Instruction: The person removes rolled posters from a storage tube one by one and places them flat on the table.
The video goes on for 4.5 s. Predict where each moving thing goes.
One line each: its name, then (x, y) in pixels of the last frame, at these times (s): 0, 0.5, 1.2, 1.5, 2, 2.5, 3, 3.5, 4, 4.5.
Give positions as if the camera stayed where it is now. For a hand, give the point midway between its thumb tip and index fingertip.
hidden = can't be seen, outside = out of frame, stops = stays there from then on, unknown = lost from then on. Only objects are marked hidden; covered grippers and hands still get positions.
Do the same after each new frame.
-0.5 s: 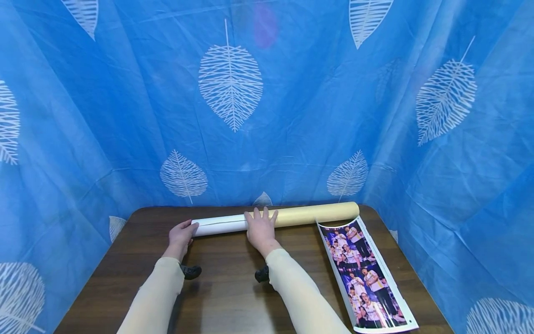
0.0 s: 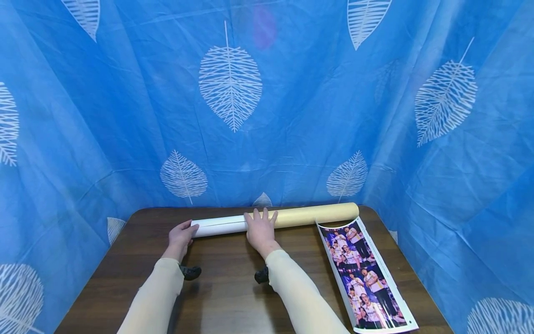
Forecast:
white rolled poster: (219, 225) (217, 227) (215, 228) (214, 228) (211, 228) (209, 229) (206, 229) (205, 229) stops
left hand: (193, 225) (190, 226) (186, 227) (184, 228) (178, 227) (173, 229) (168, 230) (164, 230) (161, 231) (156, 234)

